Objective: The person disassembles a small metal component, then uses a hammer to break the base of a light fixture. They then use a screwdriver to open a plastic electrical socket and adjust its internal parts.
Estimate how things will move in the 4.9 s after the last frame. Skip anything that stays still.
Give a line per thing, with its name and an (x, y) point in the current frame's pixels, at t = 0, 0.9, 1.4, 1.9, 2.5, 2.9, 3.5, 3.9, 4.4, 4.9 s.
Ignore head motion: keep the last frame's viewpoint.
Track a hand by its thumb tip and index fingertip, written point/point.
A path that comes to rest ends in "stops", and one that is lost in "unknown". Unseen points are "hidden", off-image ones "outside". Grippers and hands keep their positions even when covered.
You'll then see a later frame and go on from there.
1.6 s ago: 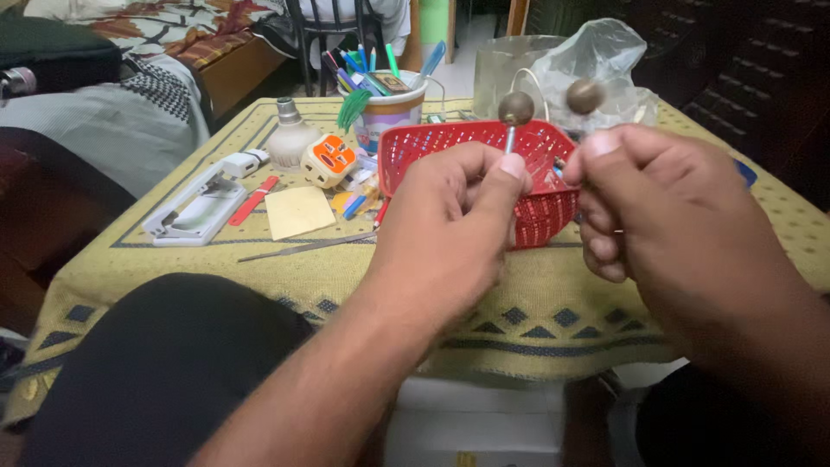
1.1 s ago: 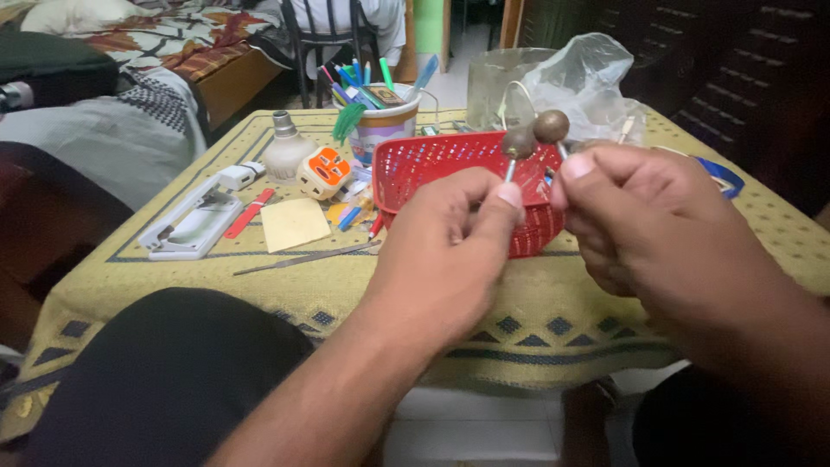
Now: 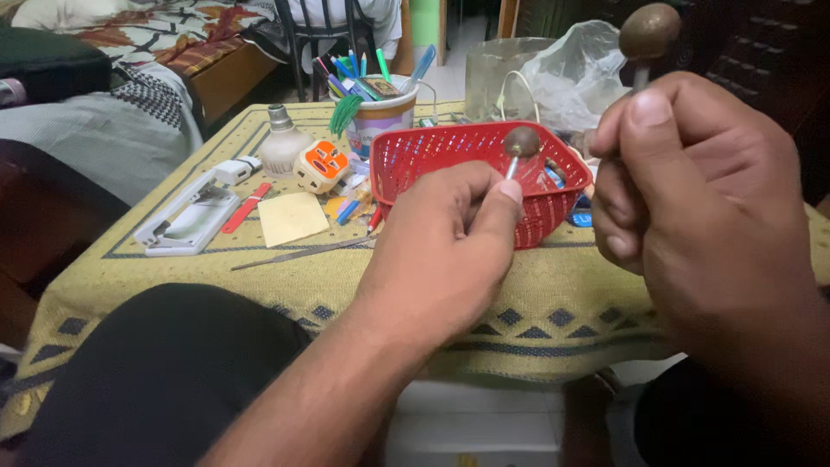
ball-headed metal rod: (520, 149) (501, 135) (466, 118) (450, 156) (522, 163) (525, 176) (541, 207) (394, 114) (380, 116) (398, 121)
ball-headed metal rod: (647, 44) (604, 79) (573, 132) (608, 119) (616, 155) (631, 176) (626, 181) (618, 156) (606, 152) (546, 155)
left hand: (514, 188)/(513, 219) (501, 177)/(498, 217) (459, 120)/(459, 169) (399, 89)/(438, 100) (471, 118)/(519, 132) (494, 156)/(490, 209) (523, 202)/(522, 244) (408, 113)/(422, 120) (420, 116)/(420, 125) (413, 122)/(411, 130)
right hand: (652, 119)/(618, 168) (585, 142)/(564, 180) (609, 155)/(589, 188) (601, 145)/(567, 163) (548, 155)/(527, 184) (546, 168)/(527, 194) (556, 174)/(582, 242) (648, 113)/(572, 165) (638, 145)/(614, 129) (548, 118)/(555, 144)

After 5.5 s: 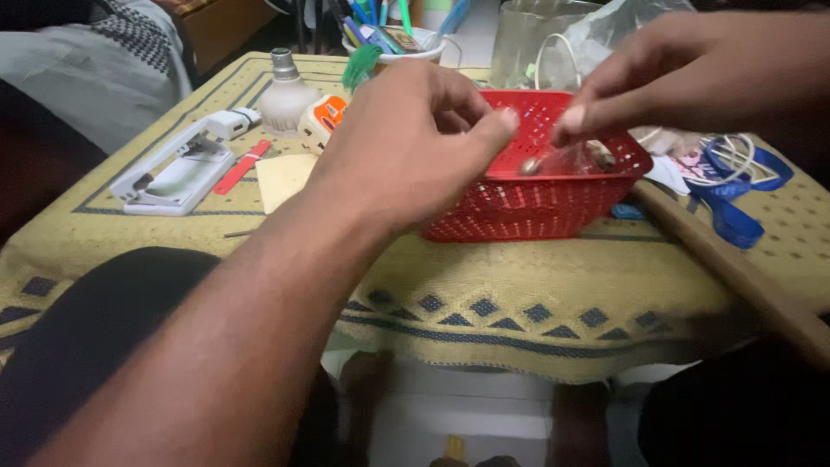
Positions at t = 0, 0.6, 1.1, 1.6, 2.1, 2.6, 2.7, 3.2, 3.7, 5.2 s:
ball-headed metal rod: (474, 152) (500, 202) stops
red plastic basket: (532, 171) (534, 183) (556, 287) (518, 208) (539, 179) stops
wooden-handled hammer: (726, 266) (726, 266) (726, 266) (756, 230) outside outside outside outside outside outside
white cable: (558, 60) (558, 60) (558, 60) (558, 60) (558, 60) (611, 127) (625, 100) (488, 78) (511, 96) (511, 96)
blue printed lanyard: hidden hidden (593, 105) (593, 105) (593, 105) (593, 105) (593, 105) (593, 105) (593, 105) (608, 14)
left hand: (504, 119)/(477, 125) (413, 166)/(390, 182) (411, 225)/(464, 253) (403, 151)/(410, 166) (437, 91)/(410, 77) (627, 150)/(596, 164) (619, 69)/(608, 84) (432, 14)/(419, 19) (505, 53)/(499, 54) outside
right hand: (580, 123)/(587, 141) (642, 163)/(634, 160) (730, 198)/(744, 203) (709, 245)/(710, 259) outside/(810, 190) (794, 195)/(782, 209) (816, 180)/(799, 192) (829, 168)/(814, 186) (760, 207)/(753, 217) (755, 218)/(778, 243)

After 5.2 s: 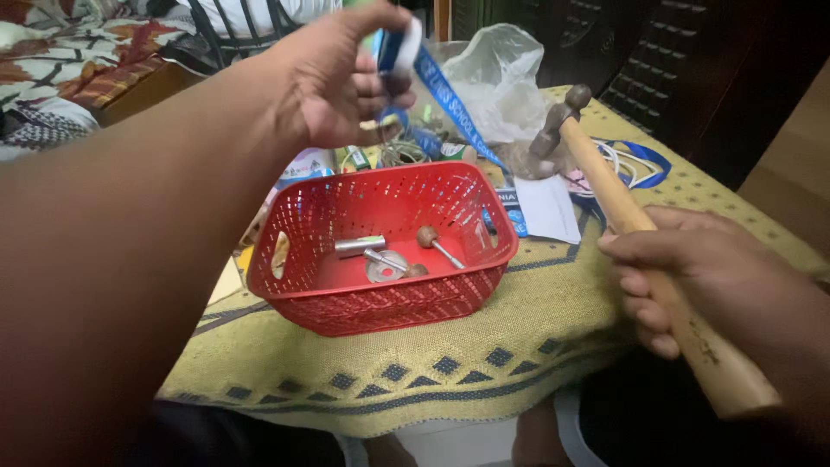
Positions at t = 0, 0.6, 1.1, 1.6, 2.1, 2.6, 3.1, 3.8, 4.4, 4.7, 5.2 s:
wooden-handled hammer: (635, 233) (621, 247) (587, 230) (668, 185) (720, 177) (729, 172) (739, 164) (720, 171) (729, 169) (707, 160) (571, 224)
blue printed lanyard: (431, 84) (276, 136) (203, 214) hidden hidden hidden hidden hidden (195, 216) stops
crumpled translucent plastic bags: (497, 93) (497, 93) (497, 93) (497, 93) (551, 113) (548, 75) (517, 56) (510, 92) stops
left hand: (409, 29)/(408, 65) (234, 114)/(228, 113) (175, 178)/(166, 155) (523, 147)/(539, 131) (580, 178)/(554, 132) (546, 85)/(542, 98) (515, 16)/(528, 38) (582, 143)/(601, 137) (580, 151)/(583, 124) (385, 69)/(383, 59) (156, 196)/(179, 204)
right hand: (606, 243)/(629, 264) (592, 252)/(600, 260) (569, 241)/(580, 257) (640, 169)/(606, 179) (680, 178)/(668, 188) (682, 178)/(672, 189) (687, 169)/(681, 183) (677, 174)/(668, 187) (679, 170)/(670, 179) (674, 158)/(647, 179) (559, 249)/(579, 251)

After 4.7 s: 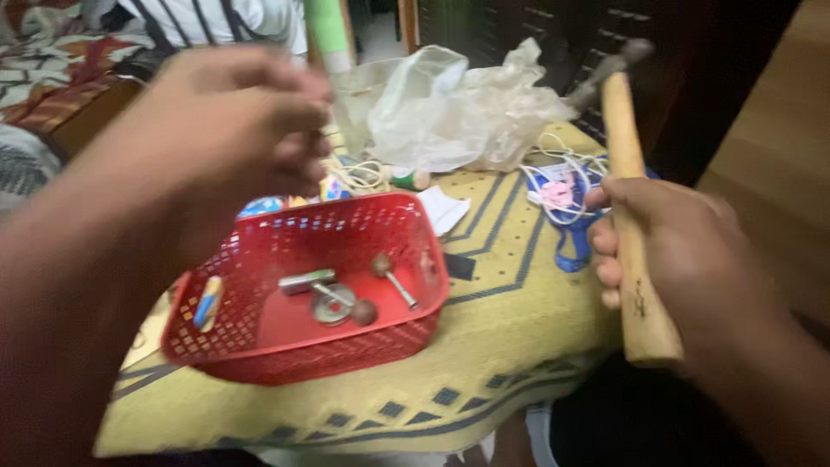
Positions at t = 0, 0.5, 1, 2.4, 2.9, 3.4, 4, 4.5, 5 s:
red plastic basket: (309, 288) (309, 288) (309, 288) (309, 288) (396, 252) (347, 285) (352, 271) stops
wooden-handled hammer: (632, 201) (517, 260) (497, 289) (431, 397) stops
cream and orange socket adapter: (160, 252) (160, 252) (160, 252) outside outside (16, 446) (348, 451) (343, 438) (338, 431)
left hand: (319, 118)/(319, 105) (64, 275)/(99, 273) (115, 305)/(120, 282) outside outside/(27, 412) outside/(31, 405) (317, 454)/(337, 456) (311, 419)/(331, 464) (292, 463)/(314, 418)
right hand: (613, 188)/(591, 207) (512, 279)/(534, 277) (499, 299)/(524, 297) (447, 286)/(467, 213) (422, 291)/(454, 253) (392, 342)/(407, 305) (390, 415)/(395, 380) (384, 439)/(389, 414) (393, 404)/(399, 400)

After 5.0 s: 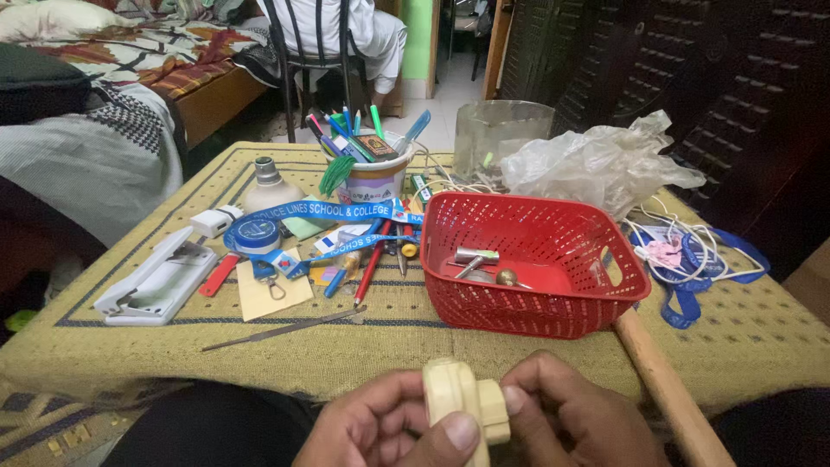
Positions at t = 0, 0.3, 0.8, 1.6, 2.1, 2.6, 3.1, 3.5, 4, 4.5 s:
cream and orange socket adapter: (463, 409) (523, 299) (596, 198) (554, 272) stops
thin metal file: (284, 328) (284, 328) (284, 328) (320, 314) (308, 253) (309, 266) (172, 229) (171, 248) (170, 270) (155, 308)
white plastic battery charger: (156, 282) (156, 282) (156, 282) (156, 282) (156, 282) (156, 282) (186, 275) (313, 283) (338, 283) hidden
left hand: (465, 417)/(460, 388) (527, 291)/(536, 302) (440, 304)/(431, 269) (299, 335)/(285, 322) (290, 292)/(295, 287) (297, 292)/(297, 279) (199, 261)/(157, 280) (325, 296)/(291, 292) (157, 302)/(135, 289) (410, 254)/(398, 251)
right hand: (510, 399)/(512, 398) (578, 318)/(547, 311) (659, 176)/(653, 228) (601, 244)/(619, 233) (626, 280)/(625, 278) (588, 388)/(589, 371) (564, 387)/(569, 377) (563, 384)/(568, 376) (602, 346)/(600, 325) (642, 335)/(631, 314)

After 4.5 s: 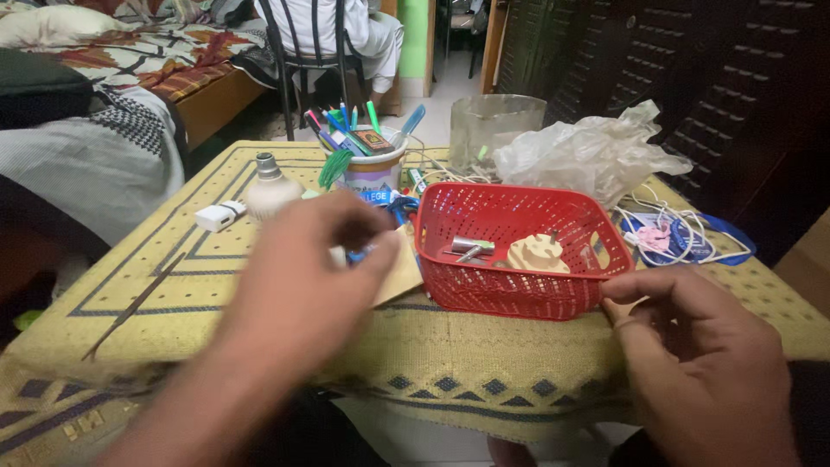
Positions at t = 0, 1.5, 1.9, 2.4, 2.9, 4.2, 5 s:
white plastic battery charger: hidden (256, 272) (305, 258) (461, 360) (471, 382) (471, 352) (469, 349)
left hand: (395, 242)/(384, 240) (191, 257)/(229, 257) (276, 240)/(311, 243) (452, 435)/(457, 379) (470, 440)/(439, 369) (481, 427)/(465, 373) (473, 423)/(452, 369)
right hand: (620, 312)/(609, 293) (597, 317)/(596, 279) (623, 306)/(622, 284) (525, 328)/(477, 349) (502, 374)/(479, 359) (510, 357)/(492, 331) (524, 356)/(492, 321)

